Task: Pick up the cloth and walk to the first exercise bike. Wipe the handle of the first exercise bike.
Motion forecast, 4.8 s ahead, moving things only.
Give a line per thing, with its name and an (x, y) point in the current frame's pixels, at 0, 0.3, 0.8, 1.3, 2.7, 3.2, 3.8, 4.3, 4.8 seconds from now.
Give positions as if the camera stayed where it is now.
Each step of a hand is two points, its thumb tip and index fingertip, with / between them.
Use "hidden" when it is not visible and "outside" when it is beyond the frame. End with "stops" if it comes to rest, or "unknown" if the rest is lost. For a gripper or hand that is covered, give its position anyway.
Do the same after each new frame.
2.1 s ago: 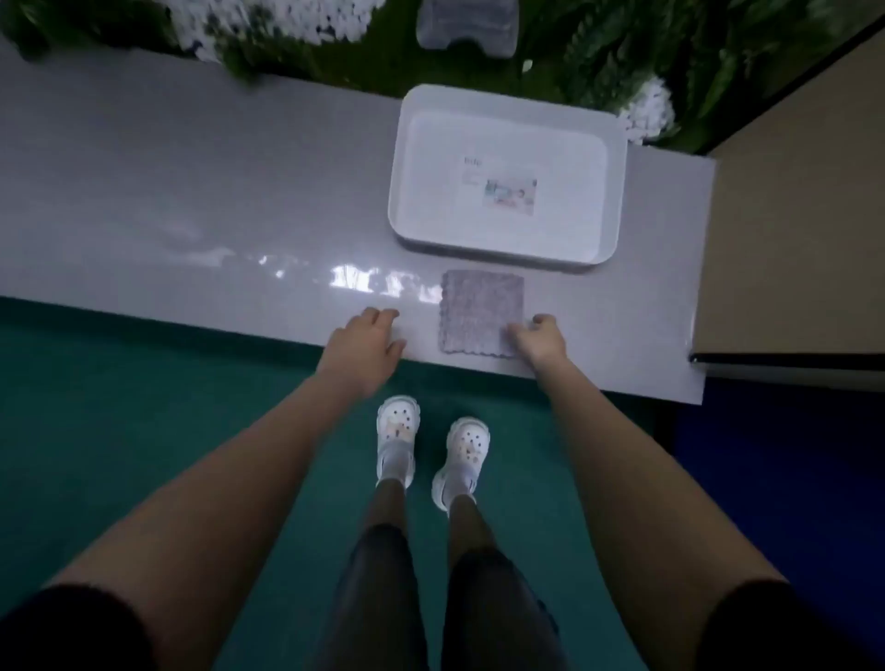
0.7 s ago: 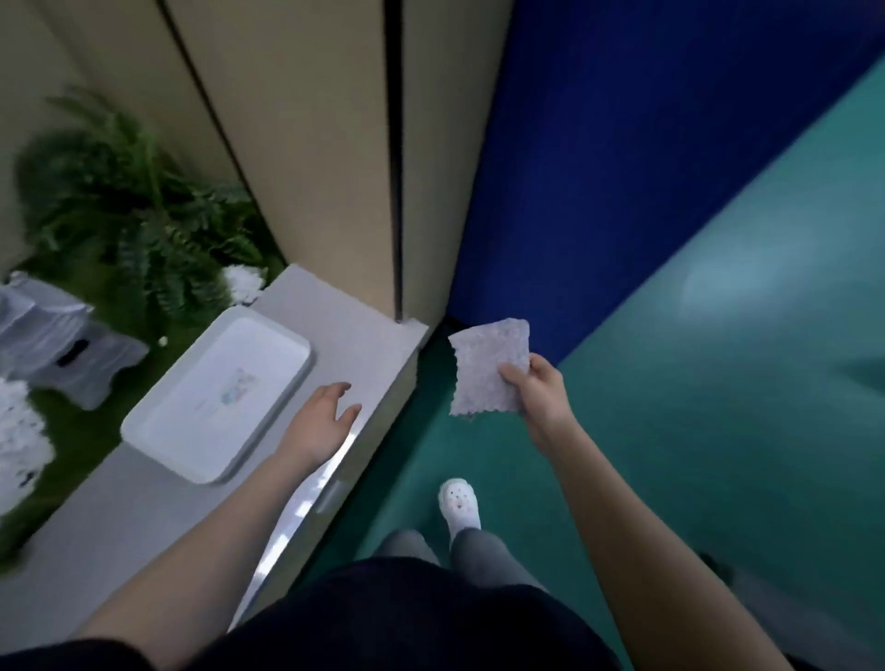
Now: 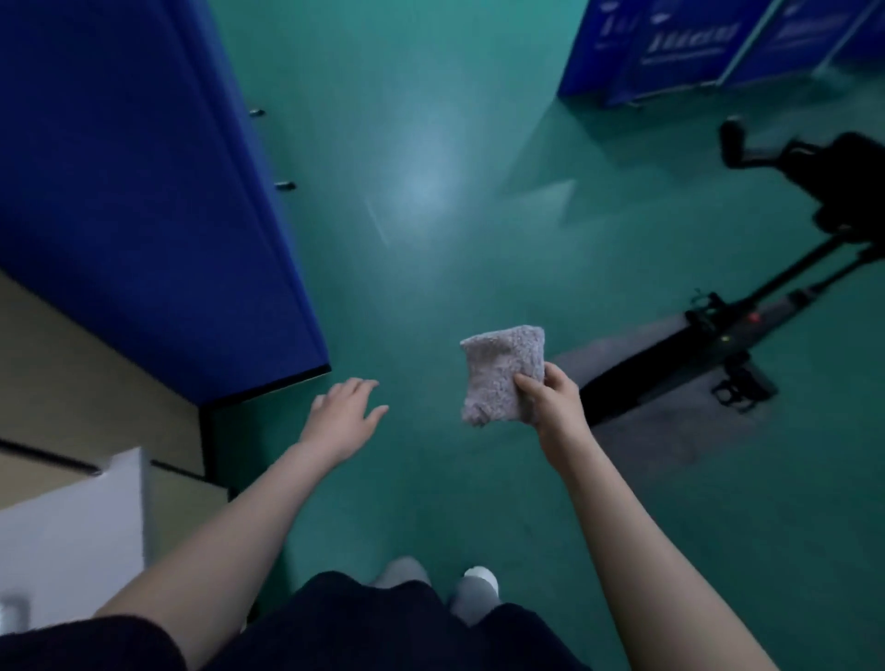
small grey cloth: (501, 372) (603, 374) (566, 279) (535, 188) (678, 90) (773, 117) (823, 142) (826, 122) (828, 103)
left hand: (385, 401)/(373, 376) (496, 380)/(487, 357) (485, 273)/(483, 258) (472, 183)/(471, 175) (647, 72)/(652, 75) (762, 93)/(774, 98) (849, 134)/(867, 148) (861, 146)/(878, 162) (870, 162)/outside
right hand: (511, 380)/(515, 374) (612, 381)/(616, 375) (571, 281)/(576, 276) (541, 187)/(546, 184) (687, 82)/(690, 84) (783, 109)/(782, 112) (835, 131)/(832, 137) (836, 106)/(829, 120) (834, 89)/(828, 94)

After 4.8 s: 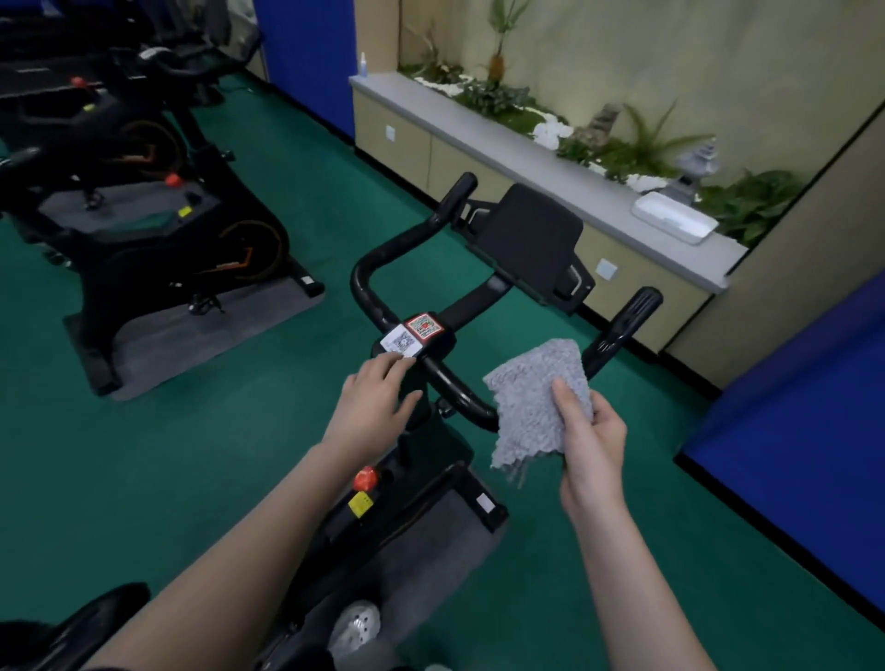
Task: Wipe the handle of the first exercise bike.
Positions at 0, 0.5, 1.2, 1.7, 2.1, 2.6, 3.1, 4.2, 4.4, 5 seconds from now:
small grey cloth: (534, 401) (463, 367) (457, 382) (454, 383) (448, 382) (445, 387) (461, 404) (393, 408) (398, 416) (415, 434)
left hand: (419, 387)/(411, 352) (404, 360)/(409, 332) (406, 362)/(408, 330) (406, 362)/(408, 331) (406, 364)/(408, 329) (405, 365)/(408, 331) stops
right hand: (554, 381)/(553, 384) (451, 362)/(467, 349) (447, 368)/(454, 367) (440, 381)/(448, 372) (440, 359)/(448, 361) (439, 349)/(441, 362) (446, 351)/(440, 368) (404, 383)/(407, 382) (412, 389)/(415, 389) (442, 412)/(443, 423)

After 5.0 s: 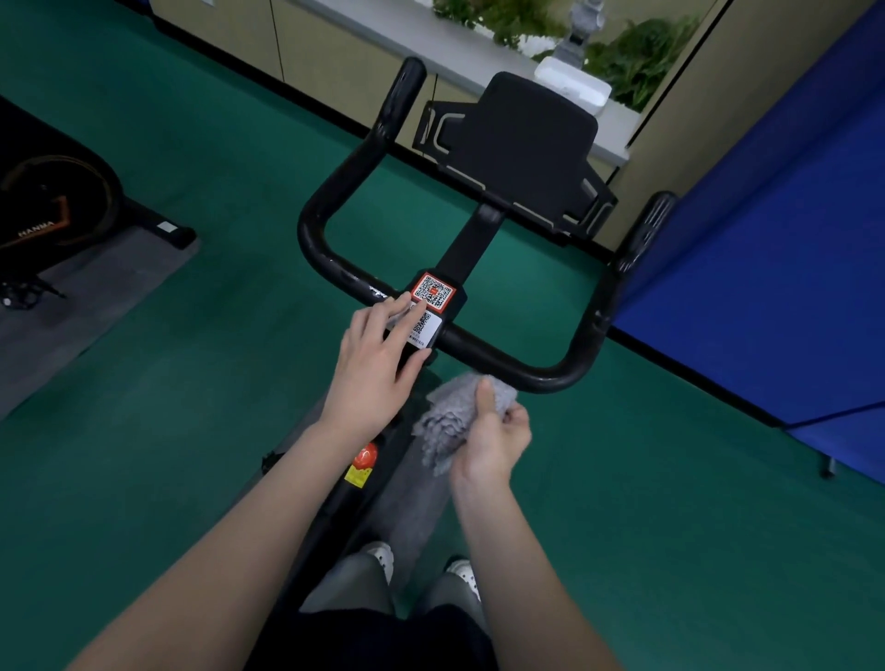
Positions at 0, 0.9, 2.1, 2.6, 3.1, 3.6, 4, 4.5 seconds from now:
small grey cloth: (456, 416) (525, 410) (591, 365) (570, 377) (581, 375) (602, 357) (589, 362) (579, 355)
left hand: (421, 348)/(416, 301) (494, 363)/(482, 338) stops
right hand: (479, 384)/(483, 396) (567, 386)/(574, 398) (521, 351)/(525, 342) (504, 349)/(508, 352) (518, 352)/(521, 357) (532, 350)/(529, 357) (539, 337)/(537, 338) (568, 343)/(578, 333)

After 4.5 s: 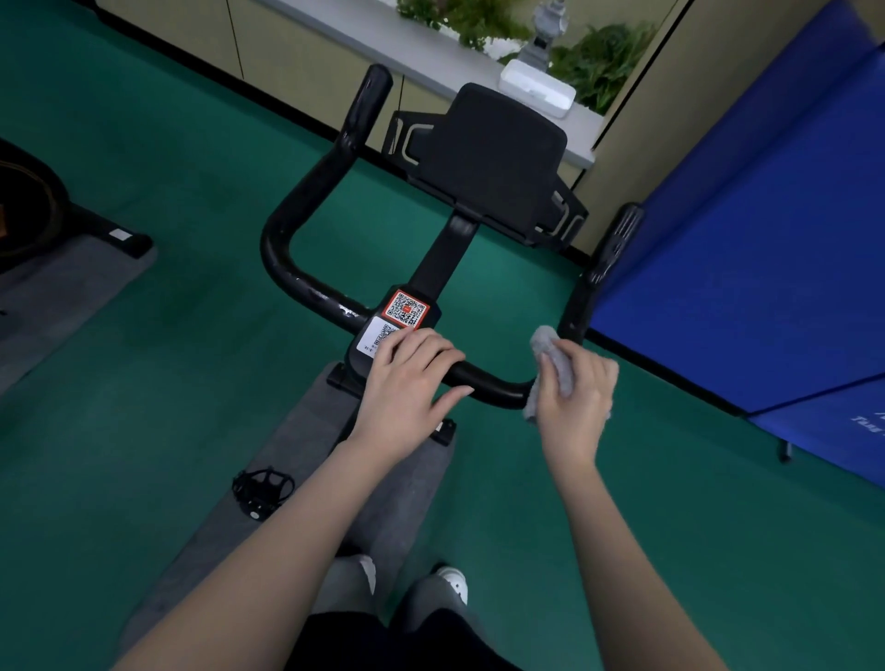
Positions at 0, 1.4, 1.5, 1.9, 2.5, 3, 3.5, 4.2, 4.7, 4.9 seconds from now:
small grey cloth: (556, 368) (550, 410) (547, 417) (549, 413) (549, 414) (576, 383) (595, 321) (562, 328) (564, 316) (567, 317)
left hand: (472, 378)/(459, 355) (505, 383)/(476, 350) (531, 388)/(502, 353) (551, 393)/(531, 371) (553, 395)/(535, 371) stops
right hand: (544, 357)/(553, 346) (559, 382)/(559, 365) (555, 392)/(555, 371) (549, 393)/(554, 363) (551, 395)/(546, 373) (589, 360)/(585, 351) (582, 327)/(587, 307) (555, 337)/(539, 335) (548, 331)/(551, 331) (535, 337)/(549, 335)

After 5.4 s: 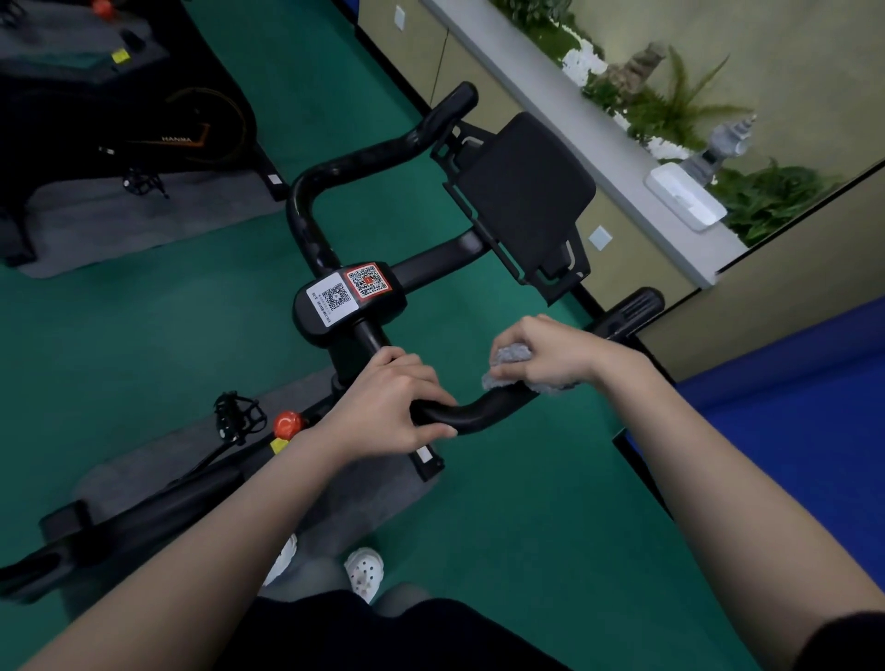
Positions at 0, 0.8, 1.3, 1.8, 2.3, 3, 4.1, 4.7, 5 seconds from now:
small grey cloth: (514, 362) (564, 397) (538, 410) (522, 422) (536, 414) (610, 347) (580, 355) (585, 346) (615, 325)
left hand: (459, 429)/(457, 406) (523, 406)/(528, 362) (521, 404)/(529, 361) (522, 404)/(534, 361) (522, 402)/(532, 358) (524, 400)/(528, 355) (554, 380)/(546, 348) stops
right hand: (489, 374)/(497, 377) (560, 391)/(574, 380) (546, 398)/(564, 382) (533, 398)/(547, 374) (539, 397)/(560, 377) (601, 338)/(620, 326) (559, 361)/(565, 338) (566, 340)/(565, 336) (586, 314)/(587, 310)

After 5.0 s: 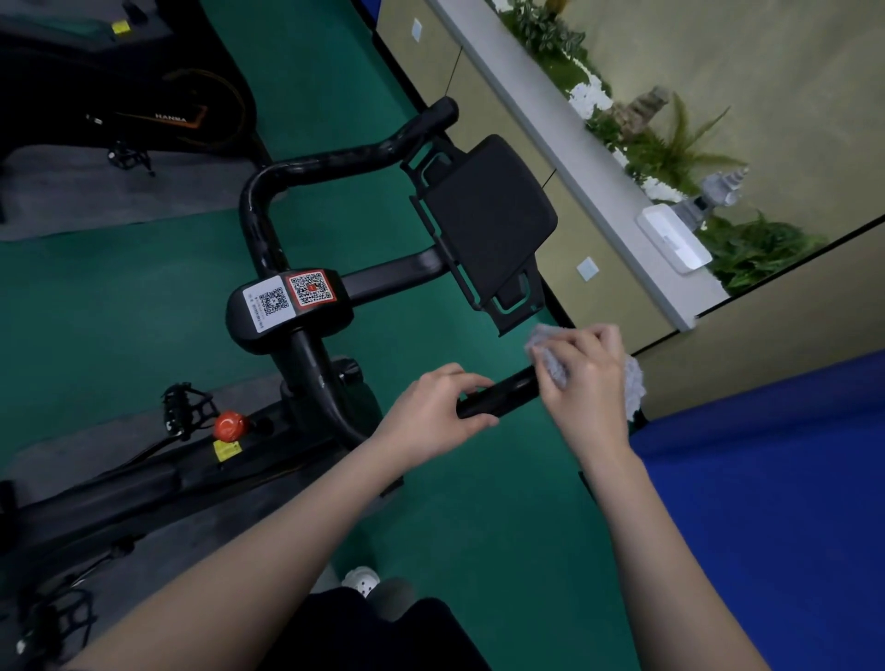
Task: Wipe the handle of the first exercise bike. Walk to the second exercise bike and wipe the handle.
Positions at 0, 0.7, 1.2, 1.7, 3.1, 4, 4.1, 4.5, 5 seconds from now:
small grey cloth: (564, 365) (580, 349) (596, 342) (608, 363) (504, 443) (532, 587) (554, 645) outside outside
left hand: (498, 417)/(495, 380) (499, 417)/(496, 382) (498, 416)/(497, 384) (497, 416)/(498, 383) (494, 416)/(494, 381) (506, 486)/(523, 451) (523, 534)/(542, 494) outside/(553, 640) (570, 623)/(569, 569)
right hand: (535, 349)/(538, 345) (536, 342)/(546, 346) (549, 350)/(553, 346) (613, 326)/(603, 320) (521, 403)/(517, 385) (549, 549)/(561, 537) (570, 603)/(585, 590) outside outside

